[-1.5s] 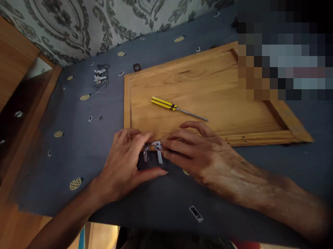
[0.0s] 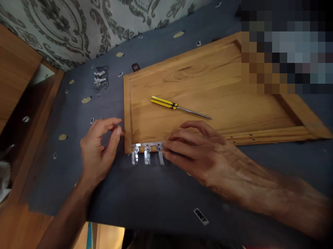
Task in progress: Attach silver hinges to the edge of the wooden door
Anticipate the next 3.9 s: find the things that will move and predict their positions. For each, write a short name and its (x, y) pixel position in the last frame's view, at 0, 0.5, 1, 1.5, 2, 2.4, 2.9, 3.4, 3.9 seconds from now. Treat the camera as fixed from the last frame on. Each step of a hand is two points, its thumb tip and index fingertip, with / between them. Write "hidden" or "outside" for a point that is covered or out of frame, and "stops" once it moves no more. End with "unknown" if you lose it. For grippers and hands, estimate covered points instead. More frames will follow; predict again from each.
left hand: (118, 128)/(122, 122) (172, 180)/(158, 141) (169, 165)/(160, 144) (169, 165)/(160, 145) (160, 159)/(153, 139) (153, 152)/(151, 139) (147, 146)/(149, 138) (168, 168)/(161, 145) (167, 164)/(160, 145)

